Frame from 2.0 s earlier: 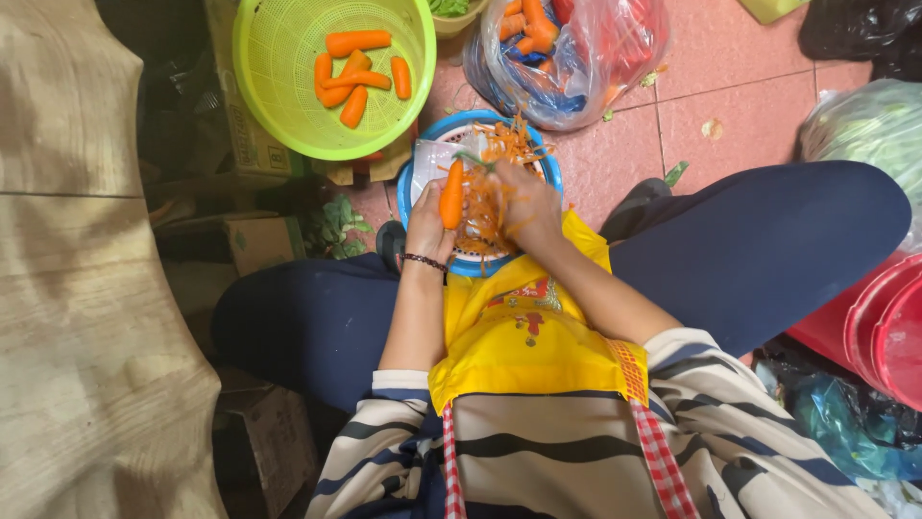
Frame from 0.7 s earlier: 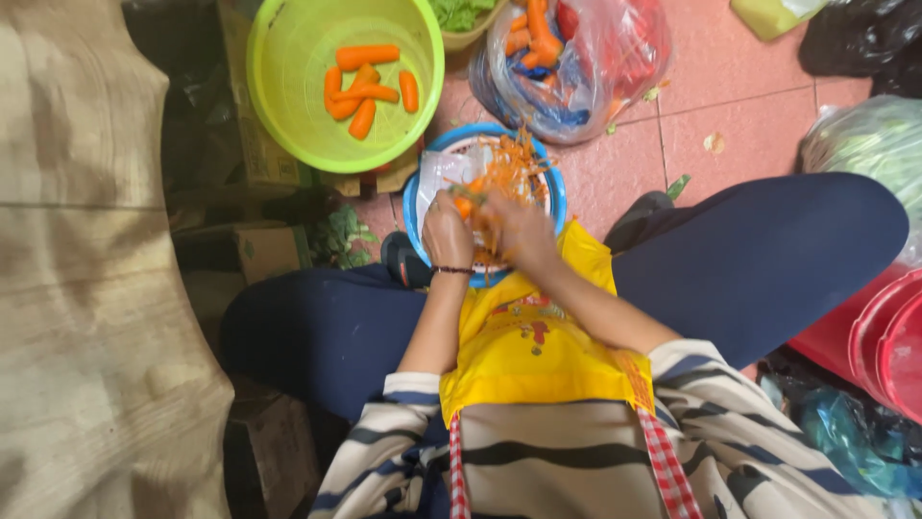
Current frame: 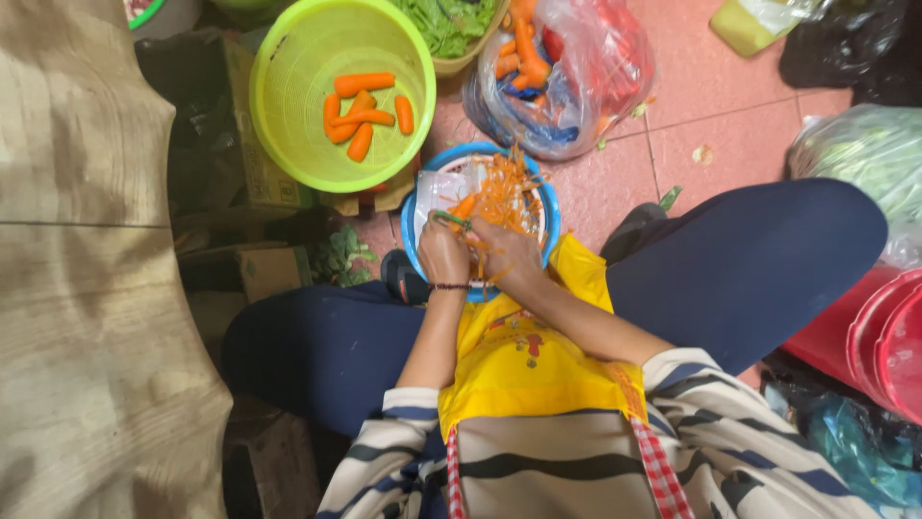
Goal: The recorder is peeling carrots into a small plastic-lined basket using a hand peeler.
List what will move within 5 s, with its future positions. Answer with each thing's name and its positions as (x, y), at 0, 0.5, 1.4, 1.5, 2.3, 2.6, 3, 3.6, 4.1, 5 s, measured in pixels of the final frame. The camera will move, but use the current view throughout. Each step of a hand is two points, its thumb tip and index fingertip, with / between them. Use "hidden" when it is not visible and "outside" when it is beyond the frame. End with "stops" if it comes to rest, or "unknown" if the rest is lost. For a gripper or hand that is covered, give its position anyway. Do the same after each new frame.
green hand peeler: (455, 222) (461, 216) (467, 222) (467, 215) (469, 214) (466, 216) (466, 219) (473, 208) (480, 202) (496, 186)
left hand: (457, 231)/(444, 221) (463, 233)/(445, 219) (464, 242)/(451, 229) (465, 239)/(452, 226) (461, 237)/(452, 232) (458, 237)/(452, 228) (467, 236)/(457, 234) (466, 234)/(454, 228) (461, 233)/(447, 228) (473, 238)/(463, 233)
right hand: (469, 240)/(475, 232) (473, 233)/(482, 232) (481, 233)/(489, 233) (479, 233)/(488, 235) (483, 234)/(488, 231) (478, 237)/(486, 236) (479, 236)/(489, 236) (485, 228)/(494, 230) (491, 224)/(491, 222) (512, 207)/(509, 200)

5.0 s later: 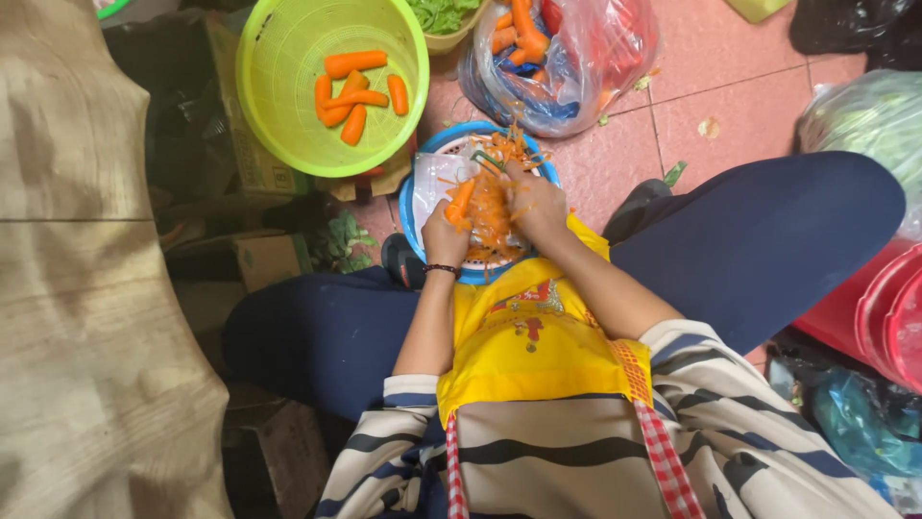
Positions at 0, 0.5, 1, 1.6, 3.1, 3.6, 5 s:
green hand peeler: (493, 164) (501, 166) (474, 198) (501, 80) (552, 102) (536, 109) (506, 178)
medium orange carrot: (460, 200) (450, 200) (457, 217) (371, 125) stops
small slim orange carrot: hidden hidden hidden hidden (552, 85) (544, 89) (461, 195)
left hand: (470, 219)/(460, 213) (476, 201)/(464, 195) (442, 196)/(450, 196) (475, 225)/(445, 190) (486, 220)/(479, 209) (490, 220)/(483, 211) (449, 188)/(460, 172)
right hand: (510, 186)/(507, 179) (506, 177)/(518, 188) (459, 227)/(468, 220) (495, 89)/(499, 80) (545, 110)/(546, 112) (527, 125)/(541, 111) (505, 198)/(513, 178)

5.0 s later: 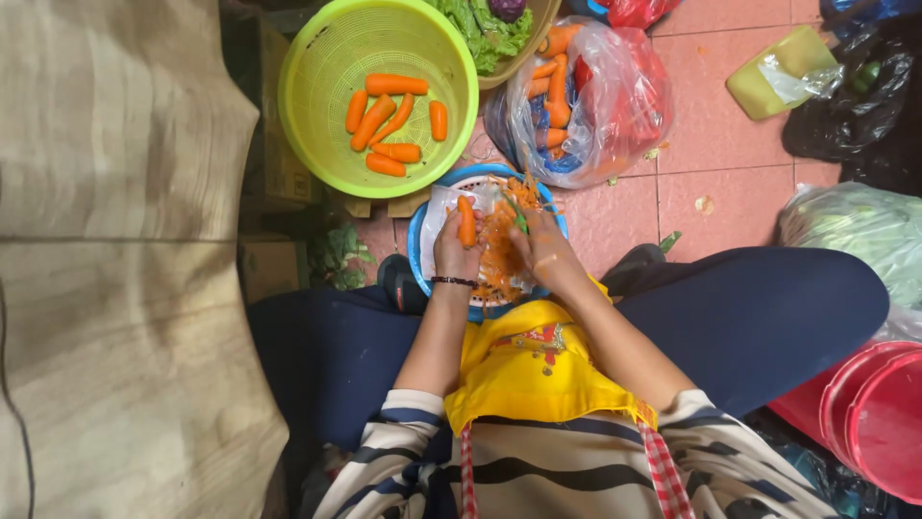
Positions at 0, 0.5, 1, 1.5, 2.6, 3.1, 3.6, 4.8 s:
green hand peeler: (516, 213) (491, 234) (480, 238) (477, 239) (497, 200) (504, 193) (504, 190) (493, 205)
small slim orange carrot: (467, 221) (466, 223) (470, 223) (467, 221) (488, 232) (489, 232) (486, 227) (481, 233)
left hand: (458, 212)/(469, 199) (446, 208)/(468, 199) (451, 207)/(465, 207) (447, 209)/(465, 205) (479, 208)/(484, 215) (480, 209)/(488, 214) (475, 207)/(480, 213) (469, 209)/(482, 208)
right hand: (512, 233)/(520, 214) (496, 253)/(495, 232) (500, 255)/(495, 238) (494, 256)/(491, 242) (511, 219)/(514, 213) (523, 212)/(519, 201) (525, 217)/(523, 205) (510, 225)/(509, 218)

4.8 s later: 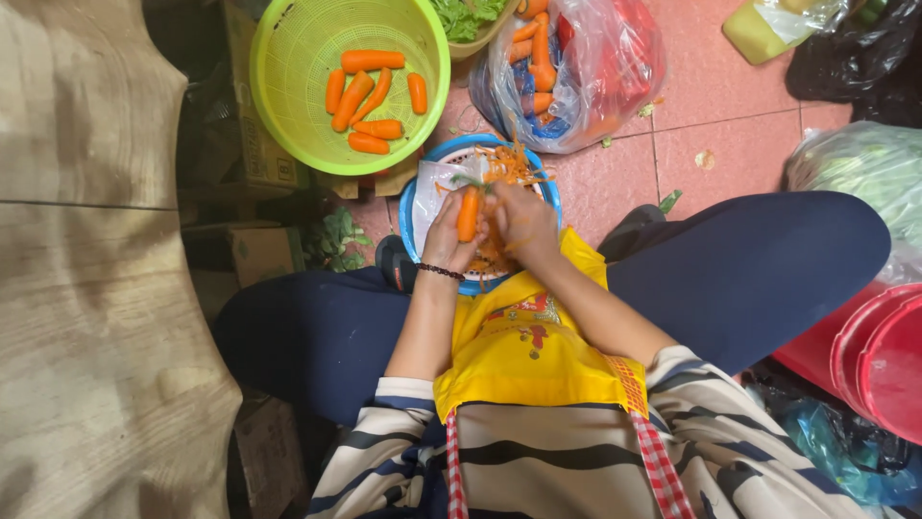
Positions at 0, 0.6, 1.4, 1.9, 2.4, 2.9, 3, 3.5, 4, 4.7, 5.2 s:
green hand peeler: (477, 185) (491, 179) (487, 175) (452, 226) (488, 189) (475, 207) (463, 229) (464, 227) (489, 186) (459, 224) (463, 218)
small slim orange carrot: (468, 213) (470, 212) (476, 219) (454, 196) (461, 205) (459, 206) (451, 208) (443, 204) (465, 210) (451, 204) (457, 214)
left hand: (454, 190)/(467, 188) (456, 197)/(462, 186) (459, 193)/(470, 193) (438, 180)/(449, 184) (443, 187)/(450, 186) (445, 193)/(448, 184) (437, 195)/(439, 186) (426, 192)/(434, 188) (451, 196)/(459, 197) (438, 189)/(441, 190) (439, 196)/(446, 193)
right hand: (495, 203)/(494, 196) (505, 201)/(511, 199) (505, 194)/(505, 189) (472, 236)/(477, 229) (500, 203)/(503, 198) (488, 221)/(494, 213) (480, 240)/(480, 233) (477, 237)/(481, 230) (498, 197)/(506, 194) (474, 231)/(481, 230) (479, 232)/(486, 229)

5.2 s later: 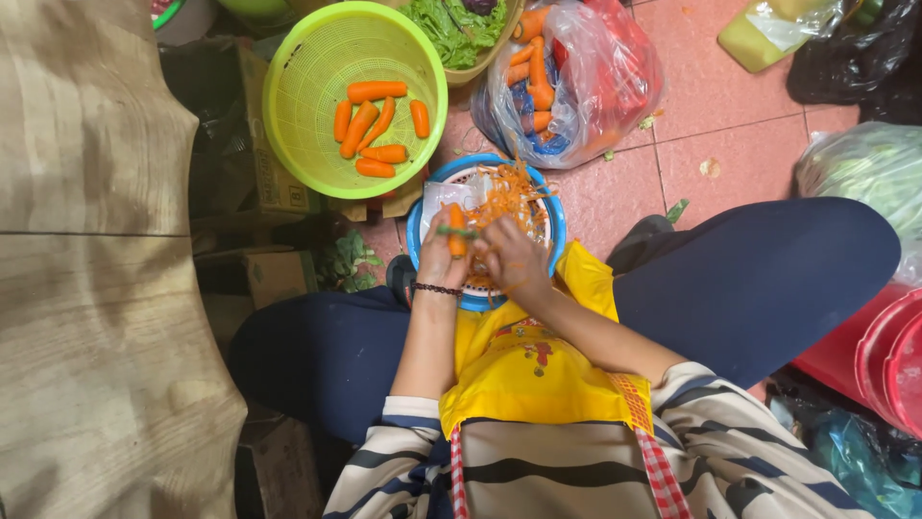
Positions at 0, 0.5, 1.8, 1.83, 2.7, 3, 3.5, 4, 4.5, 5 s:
green hand peeler: (461, 232) (460, 213) (456, 239) (457, 229) (469, 221) (464, 247) (489, 219) (458, 248) (503, 198) (481, 206)
small slim orange carrot: (457, 229) (455, 220) (456, 223) (459, 223) (462, 230) (454, 225) (470, 235) (455, 222) (483, 239) (471, 223)
left hand: (439, 212)/(445, 209) (442, 205)/(445, 198) (440, 205)/(449, 204) (443, 206)/(451, 204) (448, 210)/(455, 199) (438, 213)/(445, 202) (454, 214)/(466, 214) (438, 203)/(461, 207) (473, 215)/(487, 222) (455, 211)/(476, 218)
right hand: (477, 245)/(484, 242) (474, 226)/(484, 226) (469, 247)/(480, 246) (472, 238)/(483, 238) (480, 231)/(491, 228) (472, 254)/(483, 250) (486, 226)/(500, 222) (471, 250)/(476, 246) (488, 215)/(499, 226) (495, 220)/(501, 214)

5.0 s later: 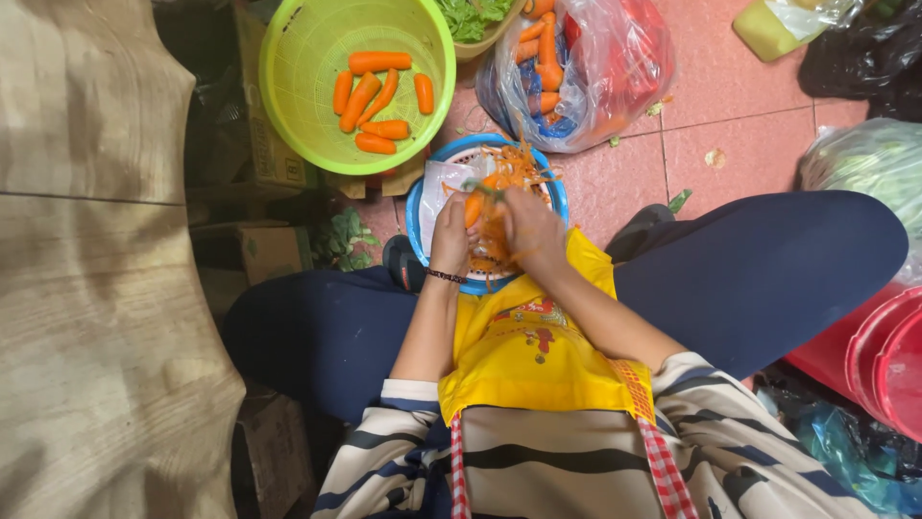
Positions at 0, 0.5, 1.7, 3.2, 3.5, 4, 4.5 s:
green hand peeler: (486, 190) (493, 185) (513, 190) (566, 102) (579, 70) (539, 99) (510, 177)
small slim orange carrot: (474, 208) (481, 208) (474, 209) (411, 122) stops
thick tapered orange carrot: (545, 102) (545, 102) (545, 102) (545, 101) (543, 82) (508, 124) (468, 192)
left hand: (460, 194)/(480, 202) (465, 202)/(475, 194) (461, 206)/(469, 218) (471, 212)/(471, 191) (475, 215)/(474, 195) (479, 197)/(467, 178) (485, 201)/(477, 181)
right hand: (500, 205)/(506, 199) (510, 210)/(513, 202) (494, 202)/(510, 195) (540, 105)/(560, 99) (546, 76)/(564, 71) (518, 112)/(523, 91) (478, 191)/(493, 188)

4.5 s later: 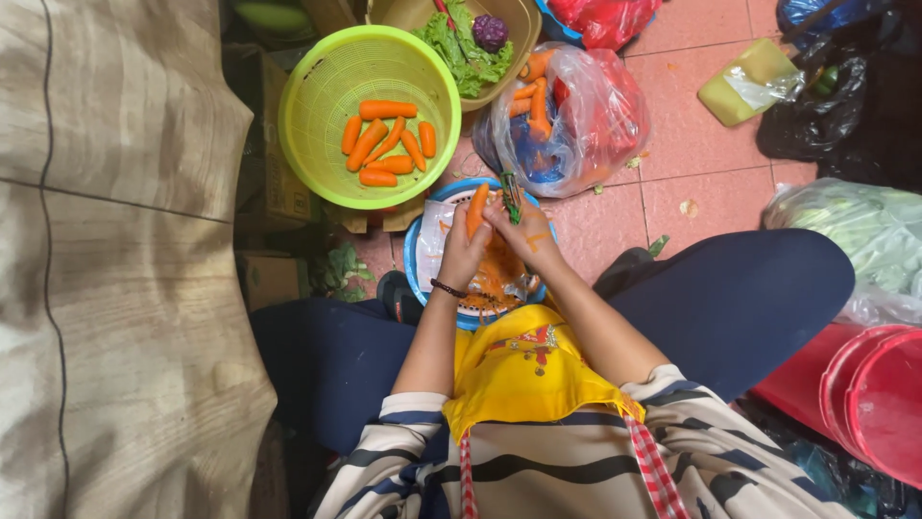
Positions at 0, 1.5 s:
thick tapered orange carrot: (475, 211) (479, 231)
left hand: (488, 222)/(481, 202) (466, 215)/(483, 213)

